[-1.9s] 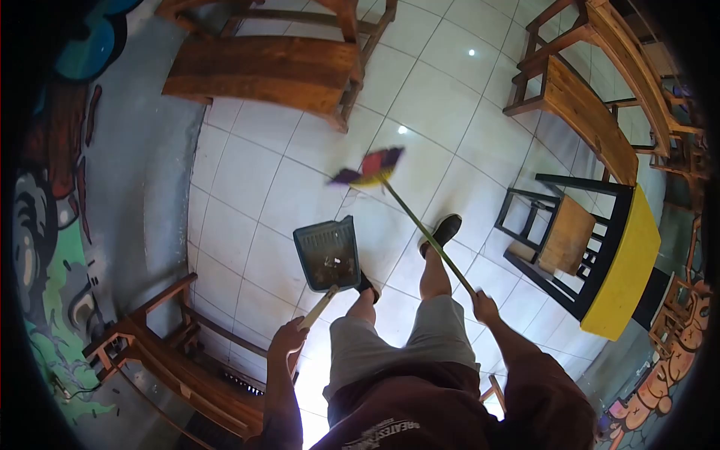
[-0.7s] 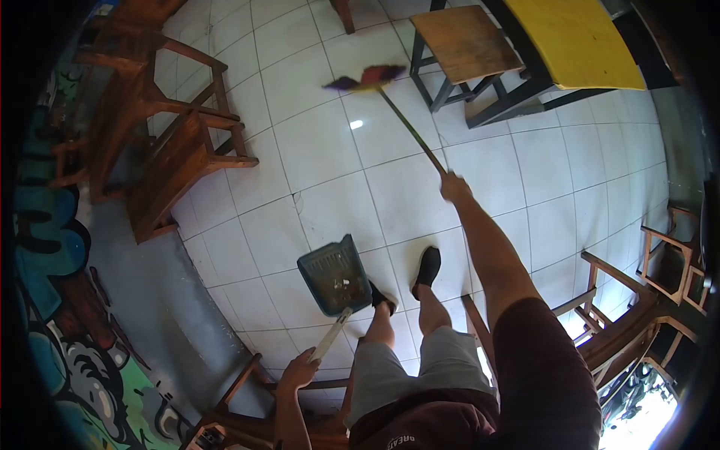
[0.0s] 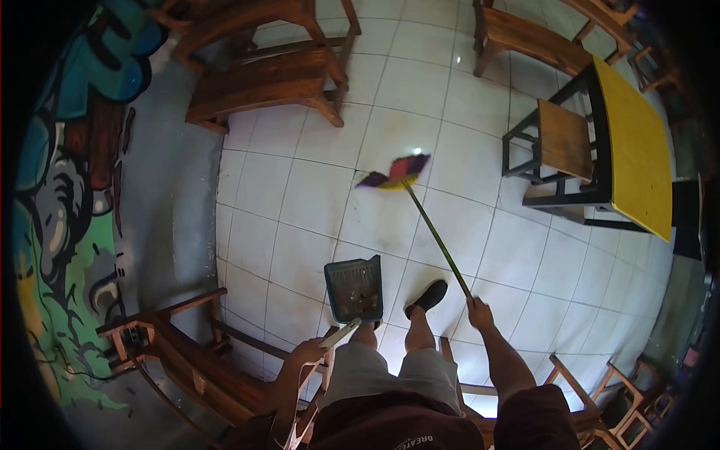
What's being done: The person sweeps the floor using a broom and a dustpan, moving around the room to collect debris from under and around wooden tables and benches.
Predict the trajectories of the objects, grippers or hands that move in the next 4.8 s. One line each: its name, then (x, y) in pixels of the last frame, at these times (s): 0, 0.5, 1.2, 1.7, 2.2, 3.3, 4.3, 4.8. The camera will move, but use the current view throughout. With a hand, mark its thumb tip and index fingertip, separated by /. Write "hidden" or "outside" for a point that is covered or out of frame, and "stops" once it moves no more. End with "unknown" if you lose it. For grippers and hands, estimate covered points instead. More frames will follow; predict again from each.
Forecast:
broom with purple and red bristles and green handle: (405, 182) (307, 169) (376, 231) (213, 223) (220, 279) (266, 192) (239, 215) (308, 187)
dark blue-green dustpan with long pale handle: (354, 292) (315, 302) (313, 299) (305, 317) (282, 327) (270, 272) (273, 284) (281, 274)
left hand: (327, 350)/(327, 343) (301, 357)/(300, 353) (304, 351)/(303, 346) (311, 372)/(311, 367) (303, 373)/(306, 369) (272, 329)/(277, 328) (285, 344)/(285, 340) (286, 336)/(286, 331)
right hand: (469, 300)/(473, 304) (362, 244)/(368, 247) (484, 337)/(485, 335) (279, 249)/(289, 248) (282, 265)/(283, 260) (357, 166)/(352, 161) (313, 191)/(322, 186) (414, 230)/(426, 230)

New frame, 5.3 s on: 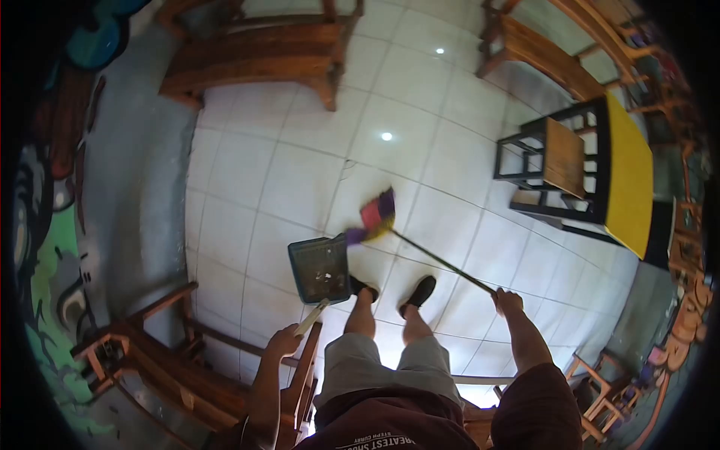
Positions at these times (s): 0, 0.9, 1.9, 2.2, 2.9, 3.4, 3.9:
broom with purple and red bristles and green handle: (389, 228) (458, 185) (542, 313) (564, 293) (469, 304) (516, 357) (443, 315)
dark blue-green dustpan with long pale handle: (319, 272) (404, 289) (465, 282) (472, 281) (456, 242) (475, 264) (472, 264)
left hand: (301, 336)/(298, 329) (350, 342)/(346, 327) (413, 301)/(410, 286) (426, 299)/(422, 283) (418, 223)/(416, 213) (455, 234)/(455, 225) (450, 239)/(448, 230)
right hand: (491, 294)/(498, 292) (460, 296)/(459, 294) (470, 353)/(459, 350) (521, 305)/(511, 306) (392, 391)/(385, 393) (459, 351)/(451, 351) (354, 381)/(345, 378)

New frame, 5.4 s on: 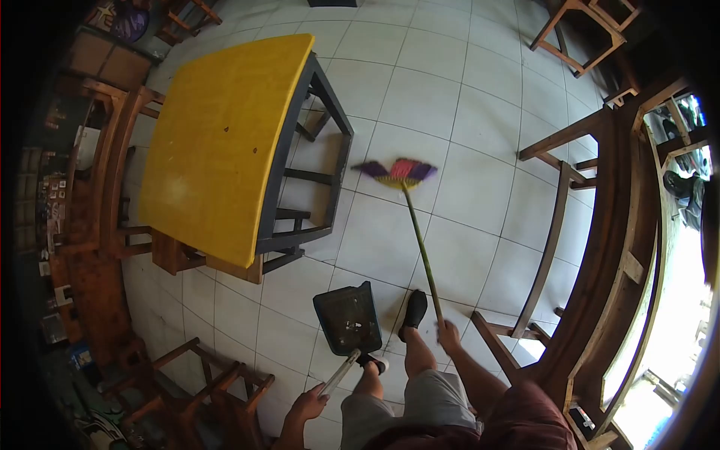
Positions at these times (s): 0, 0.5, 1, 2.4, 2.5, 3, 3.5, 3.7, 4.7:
broom with purple and red bristles and green handle: (403, 183) (385, 238) (410, 245) (394, 350) (383, 350) (341, 338) (345, 353) (320, 366) outside
dark blue-green dustpan with long pale handle: (348, 322) (322, 344) (318, 345) (344, 404) (352, 414) (367, 431) (354, 429) (365, 432) (451, 426)
left hand: (327, 397)/(323, 387) (284, 400)/(284, 387) (280, 391)/(280, 378) outside/(355, 443) outside/(368, 449) outside outside/(391, 447) outside (495, 436)/(493, 433)
right hand: (440, 318)/(437, 327) (428, 364)/(433, 360) (420, 373)/(423, 371) (482, 408)/(489, 407) (481, 404)/(489, 403) (450, 369)/(451, 360) (463, 384)/(466, 376) (408, 385)/(416, 383) (401, 433)/(399, 429)

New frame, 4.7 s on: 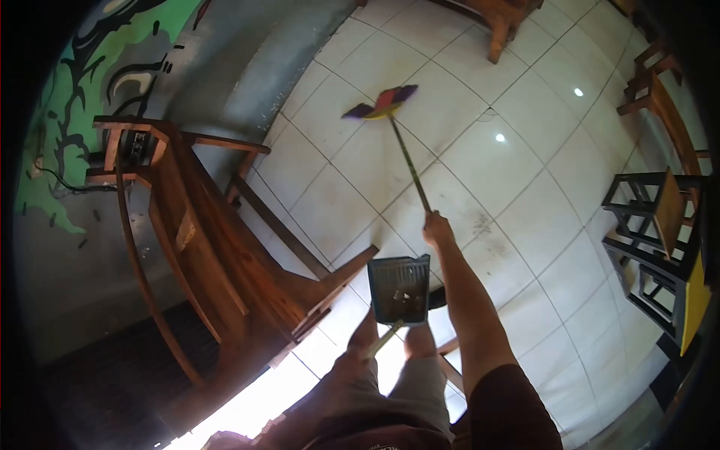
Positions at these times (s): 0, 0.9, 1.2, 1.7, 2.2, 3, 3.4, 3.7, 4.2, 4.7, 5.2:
broom with purple and red bristles and green handle: (388, 112) (460, 239) (514, 163) (453, 274) (550, 282) (471, 280) (395, 314) (364, 354) (385, 339) (353, 338) (302, 289)
dark blue-green dustpan with long pale handle: (399, 292) (406, 294) (411, 297) (395, 286) (402, 335) (352, 369) (325, 392) (310, 404) (306, 403) (312, 406) (323, 381)
left hand: (369, 359)/(367, 350) (364, 358)/(365, 347) (358, 349)/(359, 339) (350, 334)/(349, 327) (335, 380)/(340, 369) (299, 396)/(303, 388) (282, 409)/(286, 404) (272, 412)/(275, 408) (274, 416)/(275, 411) (282, 422)/(283, 417) (295, 405)/(295, 400)
right hand: (429, 222)/(432, 220) (558, 340)/(566, 345) (524, 300)/(526, 300) (412, 381)/(411, 384) (483, 330)/(476, 330) (407, 345)/(412, 342) (365, 390)/(372, 387) (341, 427)/(343, 427) (358, 407)/(364, 404) (353, 415)/(358, 415) (351, 340)/(354, 340)

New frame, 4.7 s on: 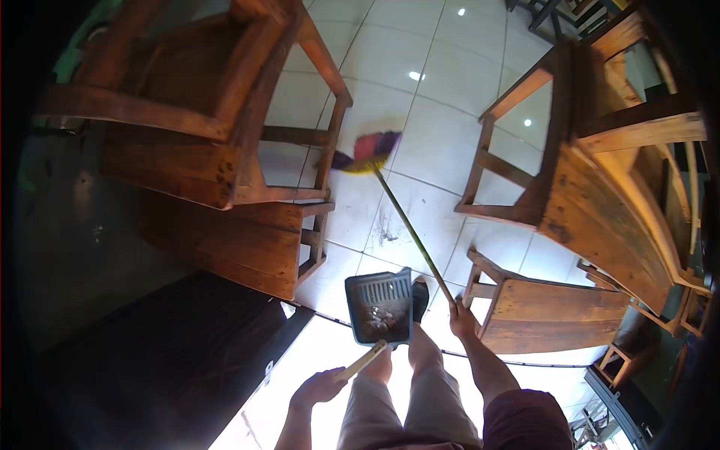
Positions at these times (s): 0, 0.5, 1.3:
broom with purple and red bristles and green handle: (375, 168) (284, 158) (388, 153)
dark blue-green dustpan with long pale handle: (379, 309) (375, 296) (376, 325)
left hand: (345, 380)/(344, 372) (355, 359)/(351, 353) (351, 397)/(349, 386)
right hand: (452, 307)/(456, 304) (377, 213)/(381, 212) (433, 292)/(438, 292)

